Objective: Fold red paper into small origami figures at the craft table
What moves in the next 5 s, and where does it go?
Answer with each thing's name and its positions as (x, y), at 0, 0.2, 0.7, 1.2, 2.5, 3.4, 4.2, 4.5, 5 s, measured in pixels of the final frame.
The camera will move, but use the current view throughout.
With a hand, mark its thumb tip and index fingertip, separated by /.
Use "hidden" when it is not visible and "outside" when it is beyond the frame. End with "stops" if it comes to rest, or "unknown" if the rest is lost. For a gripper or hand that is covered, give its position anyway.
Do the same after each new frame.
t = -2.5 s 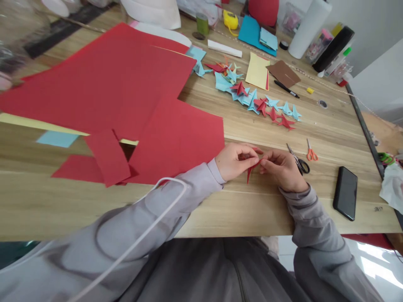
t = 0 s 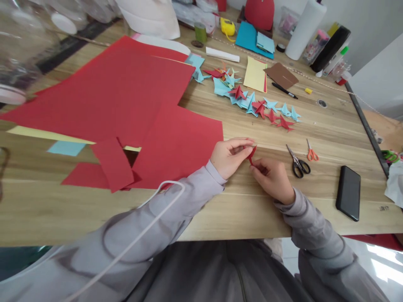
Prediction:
small red origami figure: (252, 154) (255, 145) (261, 145) (258, 163) (252, 160) (247, 168) (248, 168) (249, 167) (249, 161)
left hand: (256, 149)/(255, 145) (252, 142)/(255, 136) (239, 129)/(244, 118) (259, 165)/(262, 141) (259, 165)/(255, 158) (261, 162)/(255, 160) (263, 161)/(256, 158) (262, 161)/(259, 161) (259, 162)/(258, 161)
right hand: (251, 168)/(249, 171) (263, 153)/(260, 154) (272, 147)/(271, 148) (264, 159)/(267, 161) (259, 163)/(259, 164) (266, 156)/(266, 160) (259, 166)/(259, 162) stops

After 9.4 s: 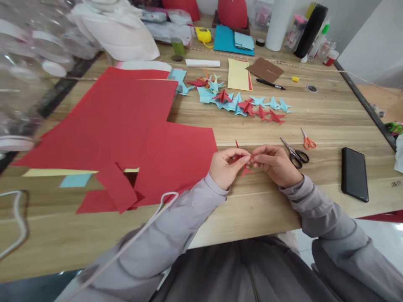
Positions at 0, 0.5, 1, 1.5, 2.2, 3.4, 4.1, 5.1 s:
small red origami figure: (246, 164) (246, 164) (247, 164) (252, 166) (251, 166) (249, 174) (250, 183) (250, 185)
left hand: (254, 158)/(250, 157) (251, 156)/(248, 155) (251, 157)/(249, 156) (253, 160)/(251, 159) (253, 159)/(249, 156) (256, 167)/(248, 163) (259, 177)/(248, 173) (258, 179)/(248, 174)
right hand: (253, 158)/(253, 155) (254, 154)/(253, 153) (250, 155)/(251, 161) (254, 158)/(253, 163) (256, 157)/(252, 156) (254, 165)/(250, 161) (256, 177)/(253, 173) (256, 180)/(251, 172)

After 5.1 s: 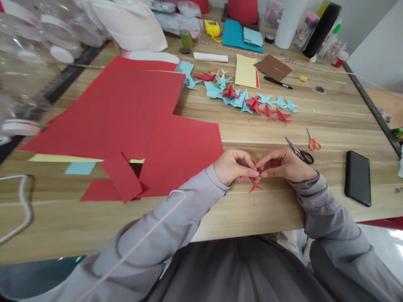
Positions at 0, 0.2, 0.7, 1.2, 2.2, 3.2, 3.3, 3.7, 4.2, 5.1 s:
small red origami figure: (255, 182) (255, 182) (252, 179) (253, 179) (252, 175) (253, 174) (254, 173) stops
left hand: (263, 177)/(253, 171) (264, 177)/(253, 171) (264, 172)/(256, 168) (263, 174)/(260, 170) (263, 166)/(256, 162) (262, 166)/(256, 162) (262, 165)/(257, 162) (262, 164)/(257, 162) (261, 164)/(257, 162) (262, 161)/(256, 160)
right hand: (261, 178)/(256, 169) (261, 178)/(260, 171) (260, 178)/(261, 172) (258, 174)/(262, 170) (260, 166)/(260, 163) (258, 166)/(257, 161) (257, 165)/(258, 161) (259, 162)/(259, 159) (259, 163)/(258, 163) (259, 160)/(257, 162)

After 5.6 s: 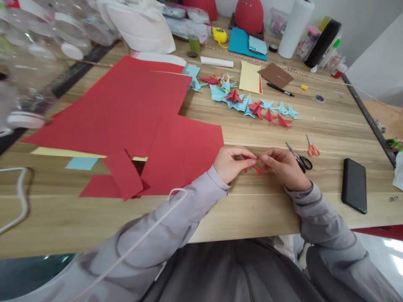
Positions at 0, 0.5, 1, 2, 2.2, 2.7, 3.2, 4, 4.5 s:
small red origami figure: (256, 168) (255, 169) (256, 169) (258, 155) (257, 155) (257, 155) (258, 154) (256, 154) (258, 158)
left hand: (260, 161)/(256, 160) (260, 162)/(257, 161) (260, 163)/(256, 161) (259, 160)/(261, 152) (257, 159)/(259, 152) (257, 161)/(258, 152) (259, 160)/(258, 146) (257, 157)/(255, 155) (260, 160)/(257, 158)
right hand: (261, 157)/(262, 163) (260, 158)/(262, 161) (261, 156)/(264, 161) (265, 158)/(260, 158) (265, 158)/(259, 160) (262, 158)/(260, 159) (263, 154)/(263, 157) (261, 159)/(263, 148) (260, 160)/(264, 162)

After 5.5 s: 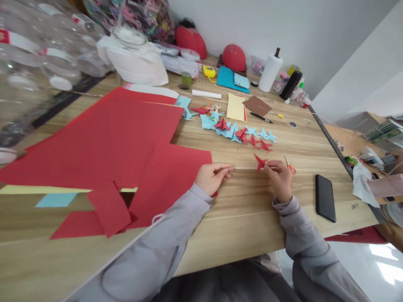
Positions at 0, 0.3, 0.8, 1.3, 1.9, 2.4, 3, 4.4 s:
small red origami figure: (261, 163) (279, 154) (278, 149) stops
red paper rectangle: hidden hidden hidden (208, 174) (206, 173) (238, 176) (240, 184) (243, 190)
left hand: (233, 168)/(233, 167) (231, 168)/(232, 168) (225, 166)/(227, 166) (199, 169)/(193, 161) (201, 181)/(177, 154) (236, 197)/(228, 162) (226, 183)/(223, 176) (252, 214)/(240, 191)
right hand: (267, 165)/(266, 165) (282, 155)/(281, 157) (283, 158)/(282, 159) (268, 171)/(266, 171) (258, 185)/(256, 183) (253, 189)/(243, 188) (258, 180)/(258, 182) (256, 179)/(260, 180)

